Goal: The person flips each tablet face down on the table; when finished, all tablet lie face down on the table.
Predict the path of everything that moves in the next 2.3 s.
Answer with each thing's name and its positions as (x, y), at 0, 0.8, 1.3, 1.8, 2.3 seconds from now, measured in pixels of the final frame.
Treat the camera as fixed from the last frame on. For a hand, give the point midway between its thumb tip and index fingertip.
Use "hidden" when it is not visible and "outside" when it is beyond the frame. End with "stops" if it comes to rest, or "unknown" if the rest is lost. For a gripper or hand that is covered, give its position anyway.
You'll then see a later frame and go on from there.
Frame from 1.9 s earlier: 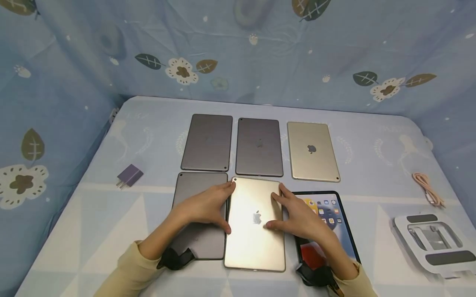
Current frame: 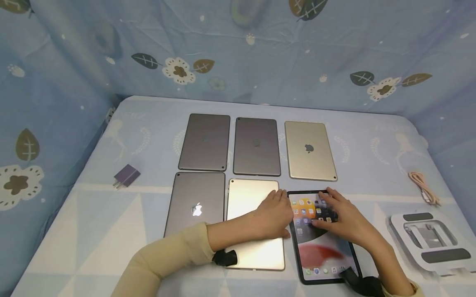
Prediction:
left hand: (286, 222) (290, 234) (291, 233) (293, 221) (300, 235)
right hand: (313, 210) (332, 215) (338, 214) (344, 209) (351, 206)

